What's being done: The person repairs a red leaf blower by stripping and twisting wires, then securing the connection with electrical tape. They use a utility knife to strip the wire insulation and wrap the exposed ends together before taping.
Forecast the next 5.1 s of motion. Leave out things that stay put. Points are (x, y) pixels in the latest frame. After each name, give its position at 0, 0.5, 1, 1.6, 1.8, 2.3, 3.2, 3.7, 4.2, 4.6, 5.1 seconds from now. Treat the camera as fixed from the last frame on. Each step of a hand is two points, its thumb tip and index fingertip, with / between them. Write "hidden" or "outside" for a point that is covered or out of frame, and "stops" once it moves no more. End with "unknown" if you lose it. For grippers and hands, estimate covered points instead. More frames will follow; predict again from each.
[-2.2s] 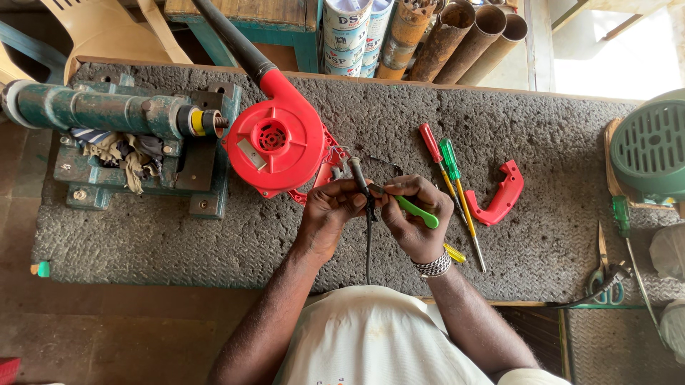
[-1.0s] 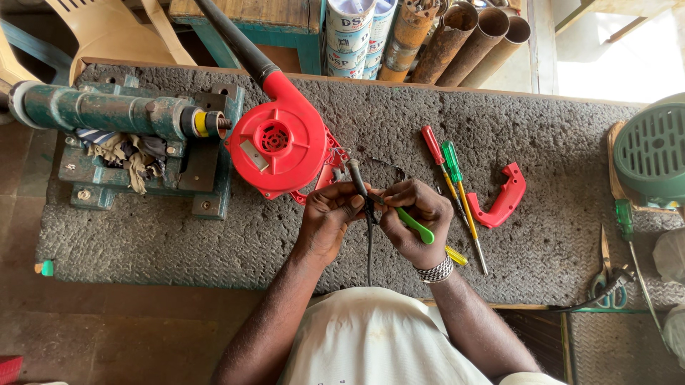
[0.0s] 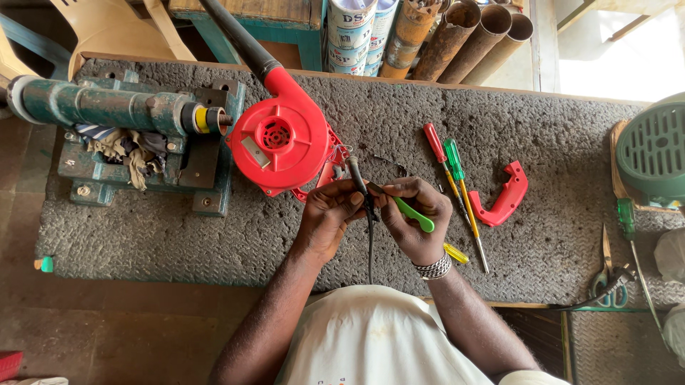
green-handled utility knife: (408, 211) (407, 212) (409, 216) (409, 198) (385, 196) hidden hidden hidden hidden hidden hidden
left hand: (359, 196)/(364, 186) (359, 196)/(364, 186) (362, 197)/(367, 186) (361, 196)/(368, 185) (360, 194)/(366, 181) (372, 203)/(369, 197) (373, 201)/(365, 193) (365, 201)/(359, 169) stops
right hand: (383, 197)/(387, 193) (382, 200)/(386, 194) (387, 205)/(392, 202) (406, 193)/(400, 181) (400, 202)/(386, 187) (380, 193)/(374, 190) (380, 193)/(374, 189) (380, 195)/(372, 190) (376, 195)/(373, 190) (378, 197)/(373, 193) (376, 202)/(372, 193)

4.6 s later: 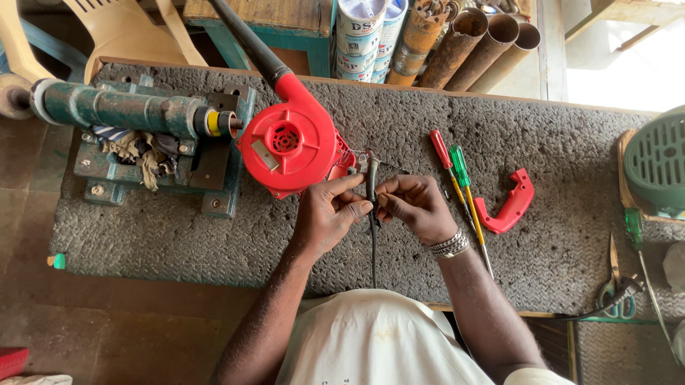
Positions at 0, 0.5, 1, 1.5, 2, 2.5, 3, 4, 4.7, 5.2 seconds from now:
left hand: (370, 208)/(368, 173) (371, 207)/(366, 172) (373, 206)/(373, 176) (368, 199)/(359, 201) (361, 200)/(350, 203) (357, 201)/(348, 201) (352, 193)/(352, 194) (362, 186)/(365, 194) (367, 197)/(366, 203) (370, 193)/(369, 199)
right hand: (383, 199)/(378, 196) (381, 204)/(377, 196) (392, 198)/(382, 197) (379, 204)/(377, 198) (368, 208)/(367, 197) (367, 206)/(366, 194) (369, 201)/(366, 197) (382, 184)/(377, 192) (382, 185)/(376, 186) (380, 194)/(381, 184)

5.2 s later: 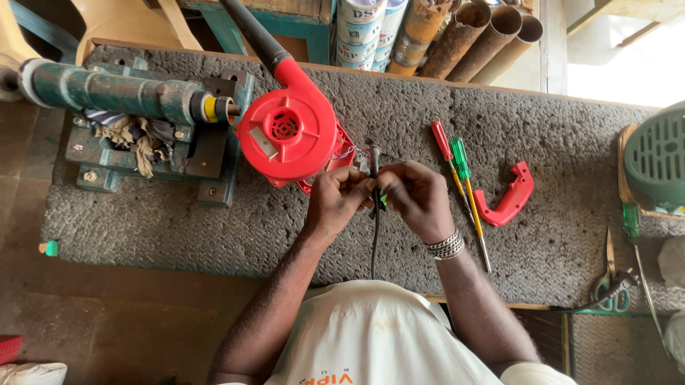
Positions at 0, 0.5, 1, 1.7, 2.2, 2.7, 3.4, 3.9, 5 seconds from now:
left hand: (372, 182)/(371, 189) (374, 189)/(371, 191) (367, 190)/(368, 192) (371, 199)/(373, 197) (370, 196)/(370, 188) (369, 197)/(372, 189) (356, 183)/(367, 176) (352, 163)/(361, 163) (359, 165)/(369, 161)
right hand: (383, 183)/(384, 173) (381, 197)/(382, 183) (381, 190)/(377, 186) (384, 189)/(379, 186) (392, 193)/(386, 192) (379, 216)/(374, 224) (379, 219)/(378, 232) (381, 225)/(381, 239) (395, 185)/(386, 182)

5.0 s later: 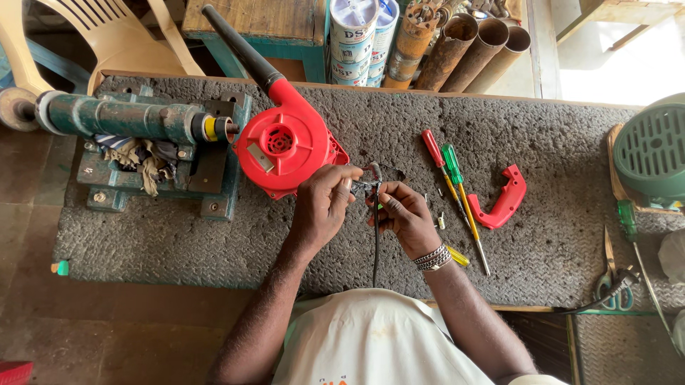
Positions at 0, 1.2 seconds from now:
left hand: (347, 177)/(358, 173) (356, 165)/(358, 153)

